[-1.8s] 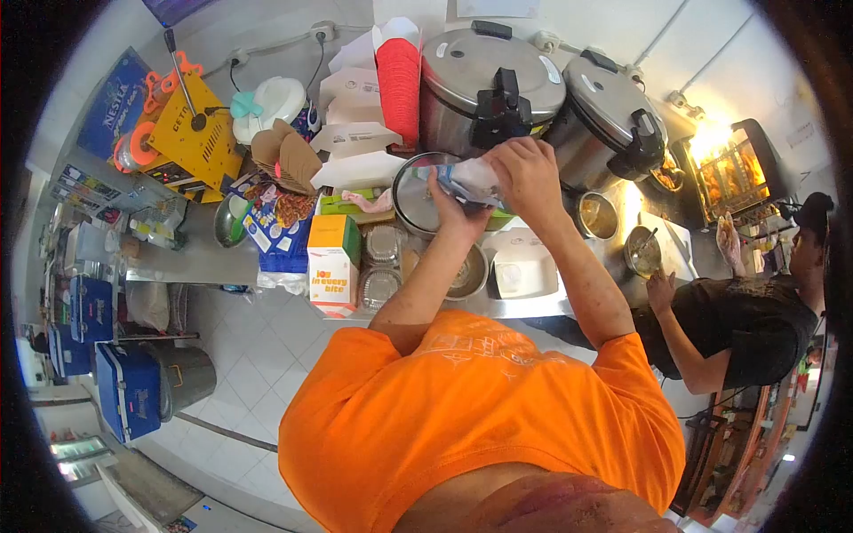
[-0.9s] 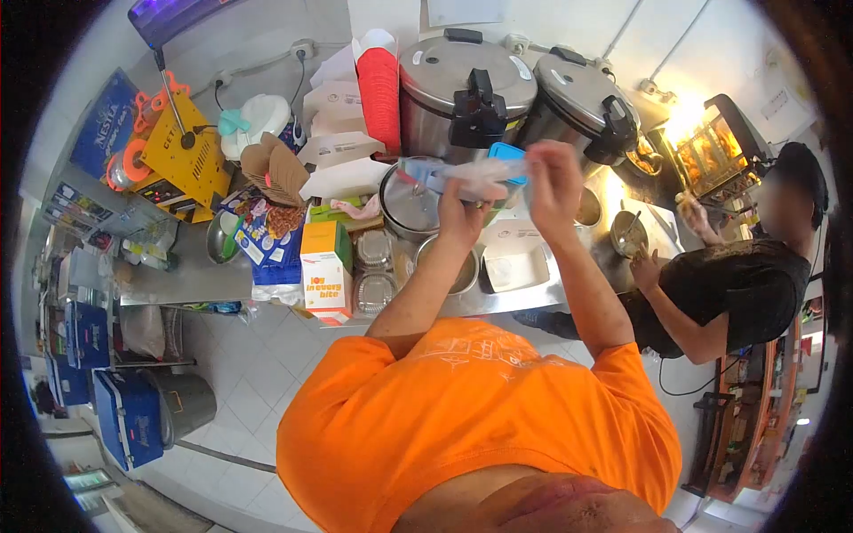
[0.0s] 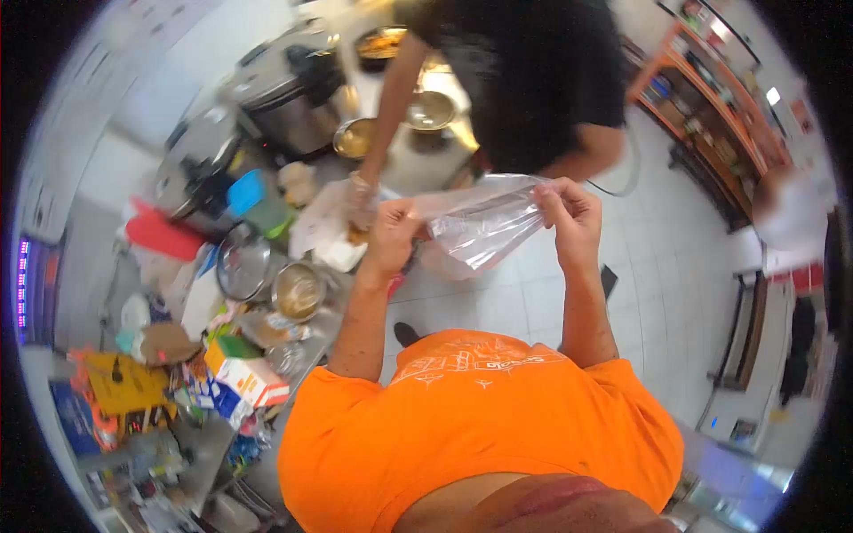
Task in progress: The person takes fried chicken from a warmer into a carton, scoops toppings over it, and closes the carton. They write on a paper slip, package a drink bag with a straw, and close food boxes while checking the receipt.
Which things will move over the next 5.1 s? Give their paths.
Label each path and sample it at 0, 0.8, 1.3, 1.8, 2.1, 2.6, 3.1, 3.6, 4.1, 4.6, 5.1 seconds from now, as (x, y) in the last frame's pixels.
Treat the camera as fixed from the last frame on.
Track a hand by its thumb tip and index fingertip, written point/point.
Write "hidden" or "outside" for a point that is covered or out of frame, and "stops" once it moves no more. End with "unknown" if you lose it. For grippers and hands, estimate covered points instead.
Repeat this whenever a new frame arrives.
clear plastic bag: (482, 220) (694, 221) (709, 182) (671, 88) (650, 56) (635, 23) outside hidden hidden hidden hidden
left hand: (438, 217)/(448, 201) (686, 195)/(685, 196) (701, 158)/(700, 162) (667, 84)/(666, 83) (643, 53)/(641, 53) (645, 28)/(645, 26) (613, 3)/(612, 3) (587, 8)/(579, 5) (575, 7)/(567, 4) (570, 6)/(562, 4) (574, 20)/(566, 20)
right hand: (537, 190)/(529, 190) (710, 208)/(713, 197) (714, 178)/(720, 175) (670, 77)/(669, 80) (654, 49)/(654, 48) (640, 25)/(635, 25) outside outside outside outside outside

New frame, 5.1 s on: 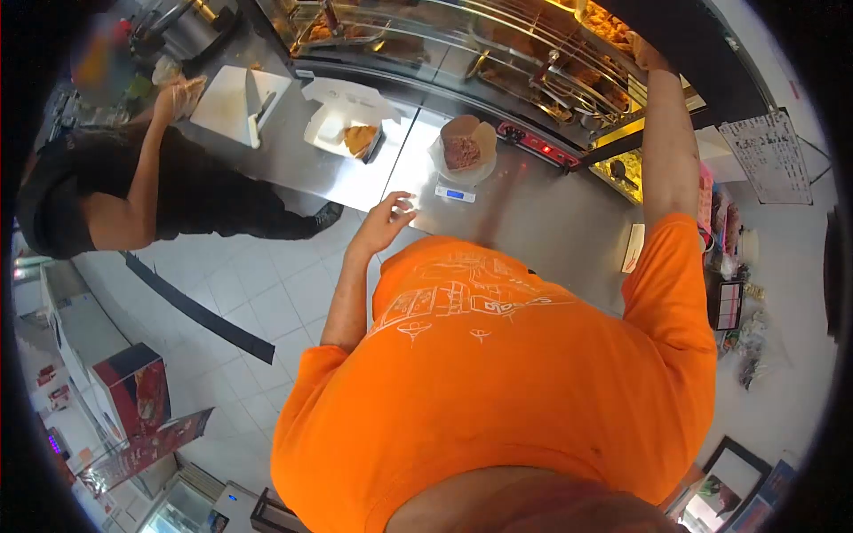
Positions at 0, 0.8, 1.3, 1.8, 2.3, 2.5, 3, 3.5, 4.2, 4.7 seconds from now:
brown paper food carton: (465, 145) (465, 145) (465, 145) (501, 168) (557, 204) (558, 202) (432, 177) (522, 224) (552, 206) (552, 206)
round translucent plastic bowl: (461, 164) (461, 164) (461, 164) (460, 155) (541, 218) (539, 218) (477, 150) (458, 154) stops
handful of fried chicken pieces: (636, 43) (458, 147) (461, 152) (489, 167) (557, 205) (555, 200) (429, 176) (515, 225) (544, 210) (544, 210)
white paper receipt: outside outside outside outside outside outside outside outside outside (549, 95)
left hand: (415, 216)/(412, 198) (423, 226)/(419, 205) (420, 198)/(413, 192) (482, 145)/(484, 160) (537, 194)/(539, 193) (537, 191)/(541, 188) (389, 189)/(392, 185) (500, 215)/(503, 215) outside (532, 109)/(533, 103)
right hand: (632, 32)/(632, 34) (463, 146)/(462, 135) (618, 52)/(632, 57) (607, 160)/(609, 158) (568, 276)/(569, 274) (537, 239)/(533, 241) (493, 173)/(489, 176) (585, 207)/(576, 213) (609, 259)/(606, 261) (645, 186)/(646, 182)

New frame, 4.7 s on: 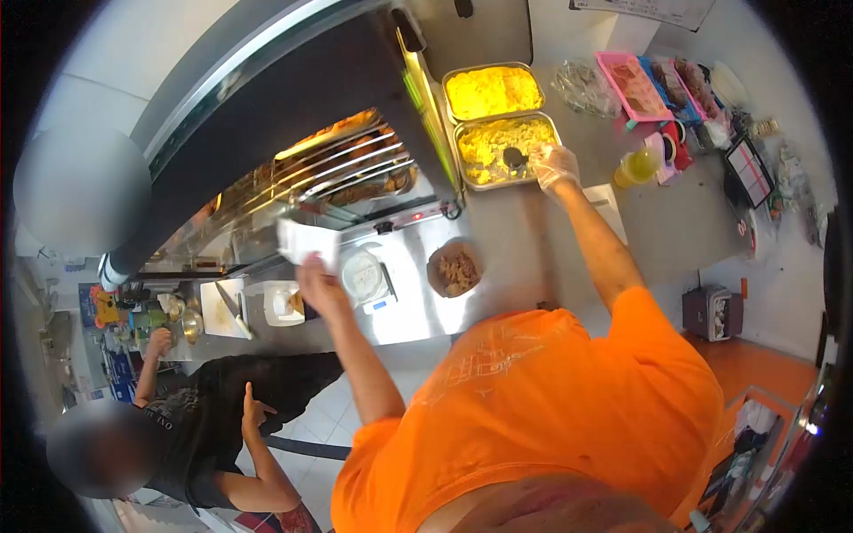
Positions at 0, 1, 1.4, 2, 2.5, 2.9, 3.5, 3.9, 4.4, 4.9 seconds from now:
white paper receipt: (308, 244) (491, 205) (495, 207) (495, 207) (491, 203) (491, 200) (504, 203) (406, 292) (424, 295) (432, 268)
black serving scoop: (513, 157) (513, 146) (470, 145) (490, 133) (482, 176) (477, 149) (497, 153) (515, 157) (443, 258) (483, 195)
left hand: (311, 262)/(312, 253) (480, 185)/(484, 196) (481, 184)/(483, 193) (479, 189)/(480, 196) (478, 183)/(483, 191) (477, 186)/(477, 192) (498, 186)/(494, 194) (411, 294)/(399, 284) (435, 298)/(425, 295) (438, 272)/(441, 278)
right hand: (537, 159)/(538, 153) (526, 155)/(522, 131) (474, 152)/(479, 135) (491, 136)/(495, 122) (487, 177)/(488, 162) (485, 163)/(485, 144) (491, 163)/(502, 165) (501, 164)/(511, 175) (479, 281)/(442, 247) (488, 211)/(490, 209)

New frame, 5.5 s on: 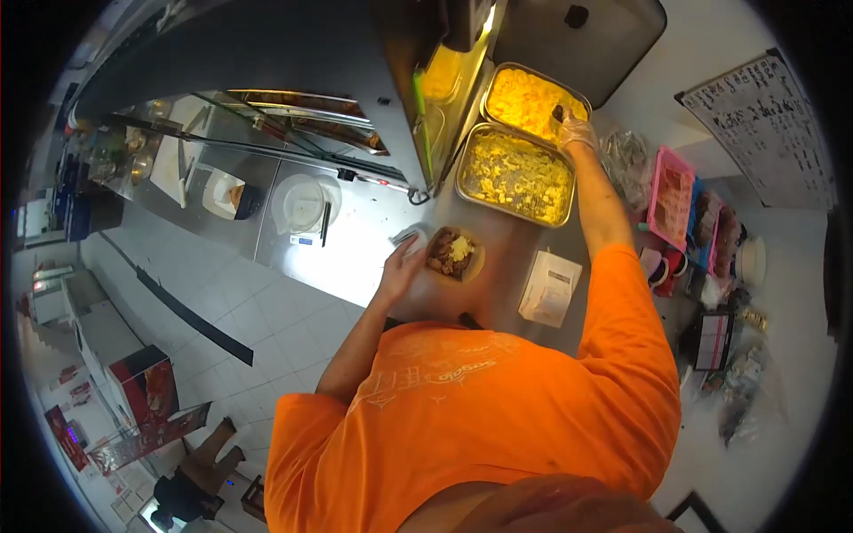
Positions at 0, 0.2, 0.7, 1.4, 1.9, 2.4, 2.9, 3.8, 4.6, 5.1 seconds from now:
white paper receipt: (411, 240) (384, 266) (384, 276) (321, 232) (255, 151) (362, 162) (514, 197) (459, 274) (545, 273) (628, 259)
black serving scoop: (560, 115) (552, 117) (574, 124) (469, 243) (568, 186) (520, 175) stops
green sauce packet: hidden hidden hidden hidden hidden hidden hidden (579, 183) (446, 253) (446, 253)
left hand: (421, 252)/(417, 237) (386, 269)/(384, 257) (379, 271)/(380, 261) (327, 241)/(318, 227) (293, 154)/(274, 141) (392, 180)/(387, 163) (538, 233)/(504, 178) (493, 311)/(453, 237) (556, 296)/(545, 243) (632, 283)/(626, 238)
right hand: (567, 126)/(570, 110) (557, 123)/(556, 114) (568, 125)/(572, 132) (479, 280)/(475, 235) (548, 200)/(543, 206) (637, 168)/(636, 169) (616, 157)/(622, 141) (597, 223)/(603, 204) (714, 251)/(715, 251) (697, 249)/(698, 246)

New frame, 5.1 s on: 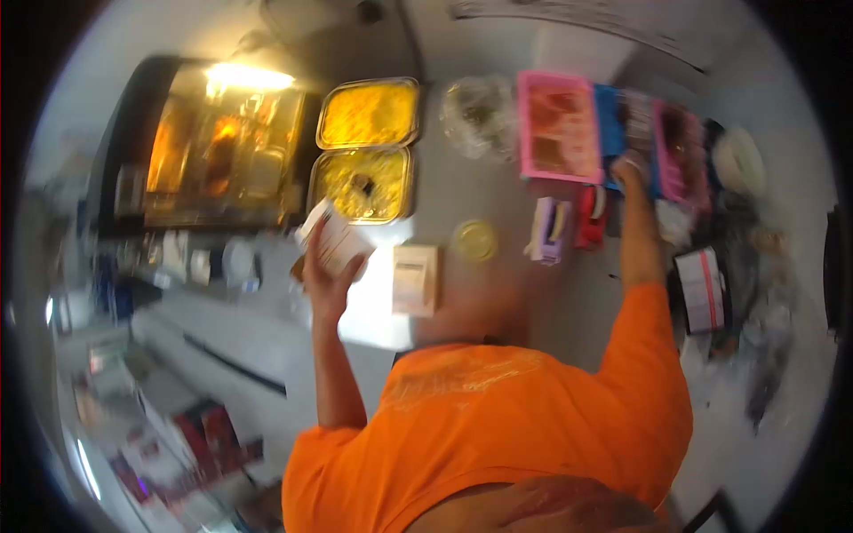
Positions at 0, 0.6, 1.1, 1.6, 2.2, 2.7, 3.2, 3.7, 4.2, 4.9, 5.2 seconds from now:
brown paper food carton: (300, 270) (300, 270) (300, 270) (300, 270) (300, 270) (311, 274) (350, 317) (562, 317) (570, 300) stops
white paper receipt: (335, 239) (232, 318) (237, 335) (209, 307) (212, 279) (212, 275) (202, 296) (425, 351) (525, 335) stops
dark sauce packet: (622, 160) (438, 193) (302, 278) (302, 278) (302, 278) (301, 274) (332, 313) (556, 311) (562, 300) stops
pen: (626, 283) (626, 283) (626, 283) (626, 283) (626, 283) (626, 283) (626, 283) (626, 283) (621, 282) (539, 363) (529, 367)
left hand: (362, 259)/(324, 220) (248, 314)/(229, 303) (272, 345)/(235, 326) (240, 330)/(206, 313) (242, 286)/(211, 272) (234, 272)/(213, 267) (209, 295)/(203, 290) (416, 354)/(424, 335) (516, 348)/(526, 327) (514, 357)/(525, 331) (514, 356)/(519, 325)
right hand: (622, 172)/(624, 169) (421, 201)/(428, 180) (267, 278)/(275, 264) (232, 277)/(242, 269) (237, 296)/(238, 276) (317, 268)/(329, 266) (362, 326)/(364, 311) (563, 338)/(559, 330) (629, 288)/(637, 283) (526, 353)/(528, 351) (529, 349)/(527, 344)

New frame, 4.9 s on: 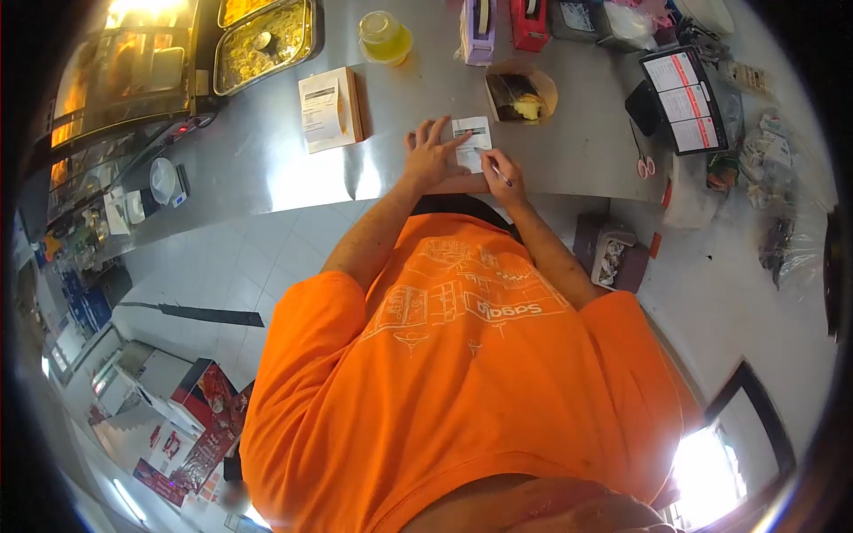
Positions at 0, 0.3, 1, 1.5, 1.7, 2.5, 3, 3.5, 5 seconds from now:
brown paper food carton: (521, 96) (521, 96) (513, 104) (513, 90) (517, 97) (550, 125) (547, 129) (550, 128) (540, 135)
left hand: (464, 174)/(471, 137) (464, 173)/(461, 129) (512, 131)/(512, 98) (512, 97)/(495, 55) (505, 113)/(503, 76) (555, 145)/(549, 124) (551, 125)/(550, 122) (551, 131)/(551, 125) (452, 112)/(451, 105)
right hand: (479, 164)/(481, 162) (480, 156)/(476, 150) (521, 124)/(529, 102) (529, 95)/(541, 58) (534, 109)/(528, 80) (564, 136)/(564, 124) (553, 131)/(558, 124) (557, 127)/(557, 120) (500, 55)/(502, 54)

